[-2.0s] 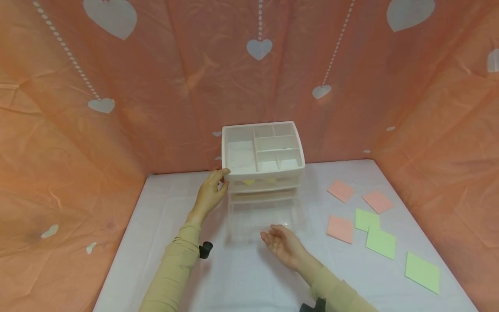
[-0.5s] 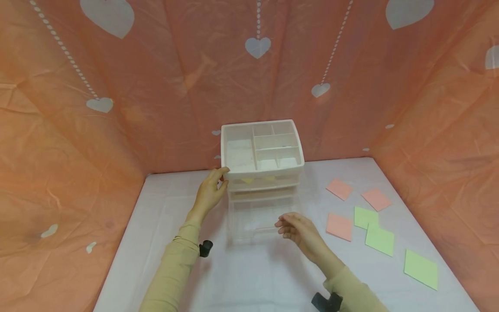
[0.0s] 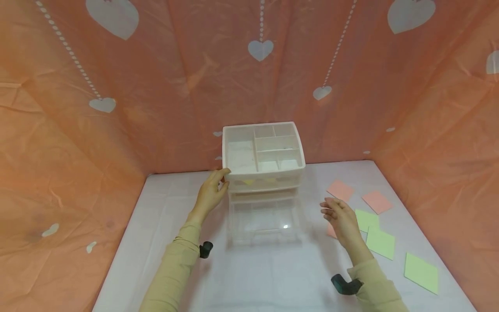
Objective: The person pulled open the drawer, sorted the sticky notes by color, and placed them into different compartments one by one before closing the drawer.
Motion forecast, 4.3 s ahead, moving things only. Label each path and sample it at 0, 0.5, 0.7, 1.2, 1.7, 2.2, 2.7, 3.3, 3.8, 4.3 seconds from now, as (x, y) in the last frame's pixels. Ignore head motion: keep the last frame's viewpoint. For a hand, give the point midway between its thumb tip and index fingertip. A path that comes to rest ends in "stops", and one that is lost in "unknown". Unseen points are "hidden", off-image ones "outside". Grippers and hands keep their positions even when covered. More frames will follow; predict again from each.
pink sticky note pad: (331, 231) (331, 231) (331, 231) (336, 229) (338, 232) (341, 230) (342, 219) (331, 206) (298, 198) (264, 203)
right hand: (323, 200) (340, 216) (342, 223) (343, 229) (348, 230) (355, 231) (352, 219) (343, 207) (309, 198) (276, 200)

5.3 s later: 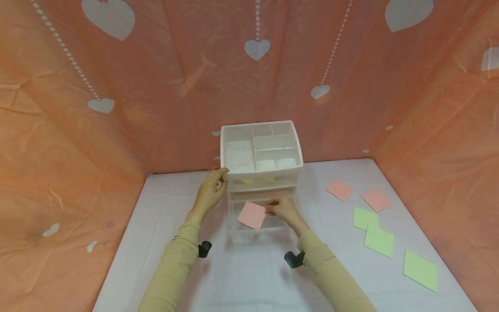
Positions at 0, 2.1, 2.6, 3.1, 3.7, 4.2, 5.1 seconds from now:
pink sticky note pad: (377, 200) (377, 200) (373, 199) (375, 199) (377, 199) (375, 191) (310, 189)

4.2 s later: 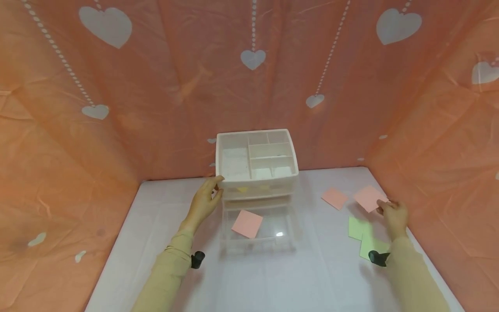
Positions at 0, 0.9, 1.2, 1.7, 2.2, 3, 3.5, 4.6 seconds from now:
pink sticky note pad: (370, 198) (306, 196) (279, 209) (261, 219) (261, 221) stops
right hand: (379, 198) (314, 190) (286, 201) (265, 209) (265, 212) (267, 204) (299, 188) (333, 209)

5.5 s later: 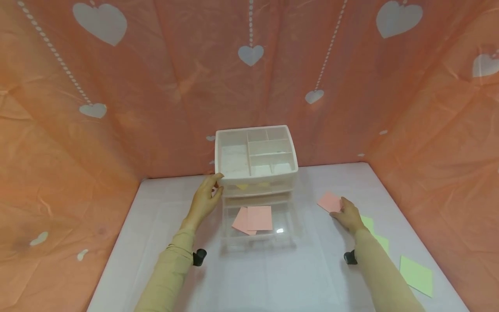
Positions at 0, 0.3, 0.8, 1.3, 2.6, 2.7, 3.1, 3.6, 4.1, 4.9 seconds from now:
pink sticky note pad: (330, 203) (333, 204) (335, 204) (335, 196) (271, 210) (269, 211) (269, 215) stops
right hand: (334, 206) (335, 209) (342, 202) (342, 194) (276, 201) (274, 202) (273, 205) (274, 207) (266, 208) (269, 230)

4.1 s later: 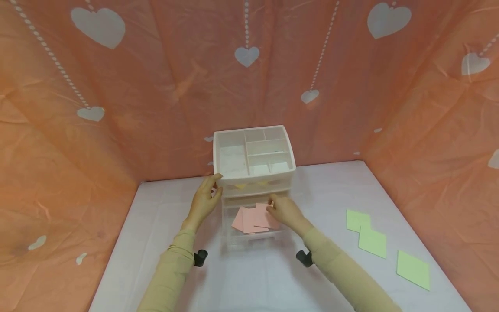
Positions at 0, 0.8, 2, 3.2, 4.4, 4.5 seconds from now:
clear plastic drawer: (260, 224) (260, 224) (258, 216) (257, 198) stops
right hand: (265, 207) (268, 228) (258, 227) (257, 201) (262, 215) (262, 216)

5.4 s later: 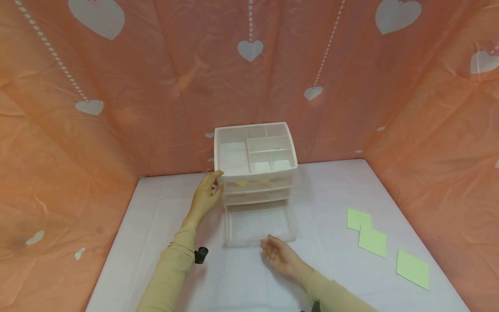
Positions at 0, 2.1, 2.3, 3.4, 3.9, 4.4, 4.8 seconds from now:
green sticky note pad: (359, 219) (359, 219) (358, 219) (350, 217) (337, 205) (306, 202) (274, 212)

